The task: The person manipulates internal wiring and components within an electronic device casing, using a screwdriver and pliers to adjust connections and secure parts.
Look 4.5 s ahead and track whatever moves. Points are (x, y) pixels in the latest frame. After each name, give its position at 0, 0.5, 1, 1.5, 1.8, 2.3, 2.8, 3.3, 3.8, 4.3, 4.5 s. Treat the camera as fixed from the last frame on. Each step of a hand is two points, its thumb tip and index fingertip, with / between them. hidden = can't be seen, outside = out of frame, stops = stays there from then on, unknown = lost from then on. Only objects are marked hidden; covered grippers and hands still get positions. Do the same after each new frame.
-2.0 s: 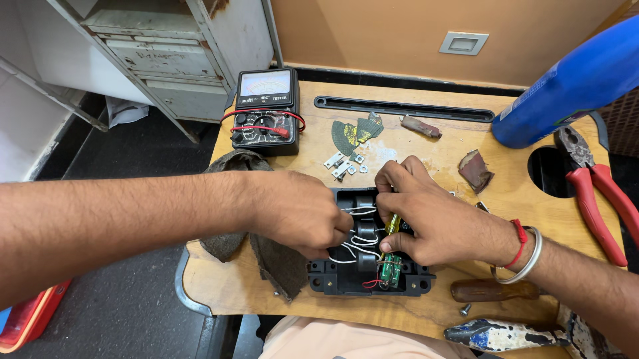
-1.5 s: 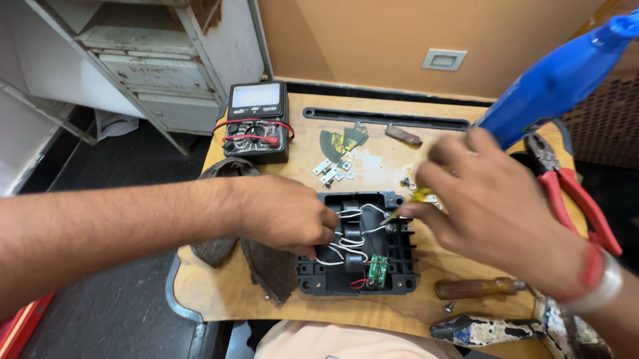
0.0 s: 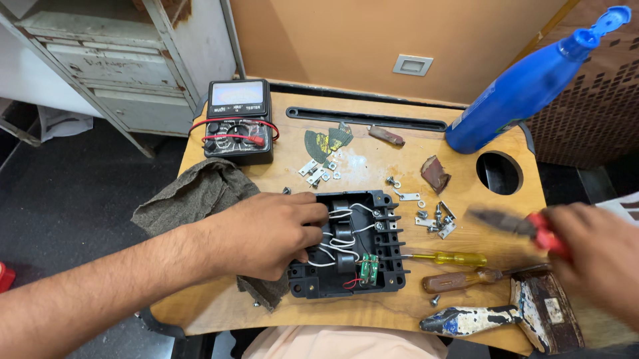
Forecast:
red-handled pliers: (539, 231) (476, 259) (462, 257) (462, 260) (461, 261) (470, 259) (509, 259) (580, 265) (583, 271) (583, 265) (579, 265)
white wire: (342, 251) (342, 251) (342, 251) (369, 262) (369, 263) (372, 261) (384, 261) (396, 263) stops
left hand: (300, 264)/(306, 246) (303, 264)/(310, 247) (302, 261)/(311, 243) (335, 306)/(362, 263) (341, 316)/(361, 262) (347, 308)/(364, 256) (347, 305)/(361, 257) (348, 306)/(363, 264) (353, 282)/(365, 259) (353, 274)/(367, 257) (353, 284)/(364, 247)
right hand: (550, 250)/(541, 212) (507, 281)/(481, 222) (489, 259)/(484, 233) (492, 273)/(472, 233) (491, 275)/(470, 234) (509, 278)/(481, 232) (535, 273)/(513, 240) (564, 267)/(569, 246) (567, 271)/(569, 249) stops

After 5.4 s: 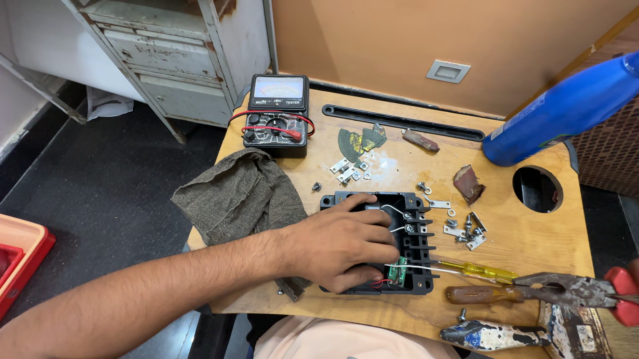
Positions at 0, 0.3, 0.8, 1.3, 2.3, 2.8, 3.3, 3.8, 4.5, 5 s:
red-handled pliers: (611, 293) (609, 294) (607, 293) (626, 275) (439, 133) (509, 168) (538, 188) (556, 199) stops
black electronic device casing: (375, 243) (374, 246) (371, 249) (372, 253) (369, 263) (367, 255) (371, 257) (375, 254) (372, 240) (371, 237)
white wire: (419, 267) (419, 267) (419, 267) (418, 269) (369, 261) (346, 257) (351, 257) (354, 260) (350, 235) (347, 238)
left hand: (373, 283)/(388, 264) (372, 290)/(383, 268) (367, 288)/(382, 269) (370, 295)/(382, 271) (381, 281)/(373, 261) (376, 264)/(379, 254) (356, 254)/(360, 252) (348, 251)/(354, 249) (345, 231)/(354, 226) (309, 240)/(312, 212)
right hand: (603, 300)/(596, 273) (611, 304)/(602, 276) (635, 305)/(616, 276) (633, 282)/(622, 265) (386, 169)/(410, 170) (522, 180)/(548, 154) unknown

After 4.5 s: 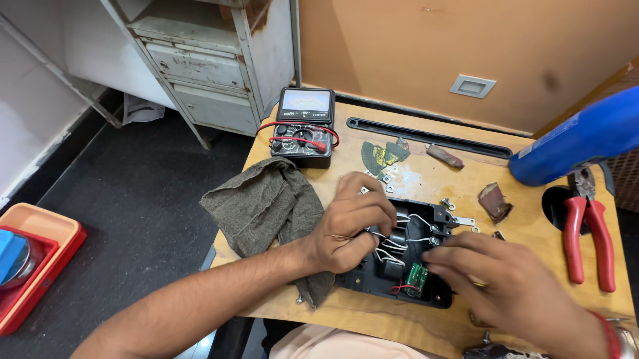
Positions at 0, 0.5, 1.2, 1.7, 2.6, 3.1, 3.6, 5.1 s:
white wire: (375, 242) (371, 248) (376, 256) (376, 257) (381, 259) (384, 257) (378, 254) (389, 249)
left hand: (369, 239)/(377, 233) (336, 244)/(340, 217) (356, 273)/(358, 262) (340, 292)/(349, 266) (342, 260)/(345, 254) (371, 257)/(353, 251) (373, 230)/(366, 246) (359, 273)/(351, 266)
right hand: (437, 274)/(433, 258) (407, 277)/(400, 260) (425, 288)/(393, 265) (422, 296)/(394, 269) (419, 295)/(393, 263) (421, 296)/(394, 265) (421, 289)/(394, 265) (415, 279)/(395, 264)

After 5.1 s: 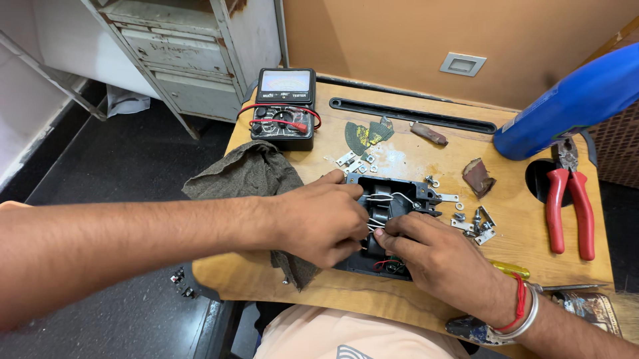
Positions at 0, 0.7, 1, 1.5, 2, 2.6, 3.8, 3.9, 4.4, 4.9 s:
white wire: (374, 225) (378, 228) (373, 226) (365, 230) (366, 234) (369, 235) (371, 234) stops
left hand: (346, 250)/(338, 244) (348, 263)/(351, 247) (333, 259)/(338, 250) (326, 242)/(335, 236) (319, 248)/(335, 239) (342, 251)/(353, 228) (338, 253)/(360, 229) (338, 253)/(362, 229) (337, 245)/(349, 228) (333, 249)/(344, 231)

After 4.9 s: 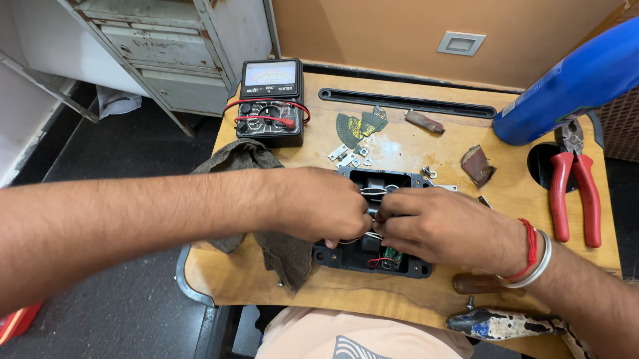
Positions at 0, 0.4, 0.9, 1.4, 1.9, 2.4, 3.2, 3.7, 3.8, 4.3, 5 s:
white wire: (371, 233) (371, 233) (371, 232) (374, 229) (375, 217) (371, 227) (368, 222) (357, 226) (354, 227) stops
left hand: (331, 246)/(342, 227) (339, 247)/(351, 230) (346, 248)/(350, 230) (330, 243)/(347, 236) (331, 237)/(334, 228) (329, 244)/(336, 229) (323, 244)/(327, 234) (330, 236)/(338, 229) (328, 238)/(339, 230) (321, 238)/(340, 234) (318, 240)/(338, 234)
right hand: (389, 247)/(385, 235) (402, 242)/(392, 234) (409, 241)/(390, 230) (403, 242)/(393, 232) (396, 241)/(396, 235) (392, 244)/(390, 235) (386, 242)/(389, 234) (375, 250)/(374, 238) (364, 252)/(362, 235) (366, 248)/(359, 238) (377, 248)/(366, 234)

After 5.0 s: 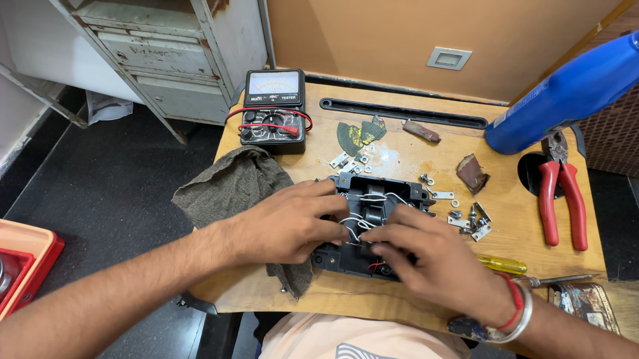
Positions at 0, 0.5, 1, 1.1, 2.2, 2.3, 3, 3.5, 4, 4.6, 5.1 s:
white wire: (354, 235) (366, 233) (356, 220) (357, 220) (363, 224) (361, 223) (363, 223) (356, 222) (362, 221) (365, 218) (359, 221)
left hand: (321, 245)/(341, 240) (323, 246)/(328, 237) (311, 224)/(322, 222) (311, 222)/(321, 220) (324, 229)/(338, 222) (325, 228)/(341, 222) (333, 228)/(337, 228) (335, 218)/(348, 215) (334, 206)/(349, 201) (337, 209)/(359, 209) (333, 223)/(336, 212)
right hand: (378, 253)/(368, 240) (385, 255)/(379, 238) (374, 246)/(362, 210) (375, 244)/(363, 212) (378, 242)/(362, 217) (378, 243)/(365, 219) (378, 242)/(375, 226) (377, 237)/(374, 225) (376, 239)/(378, 224) (377, 236)/(379, 224) (377, 242)/(381, 223)

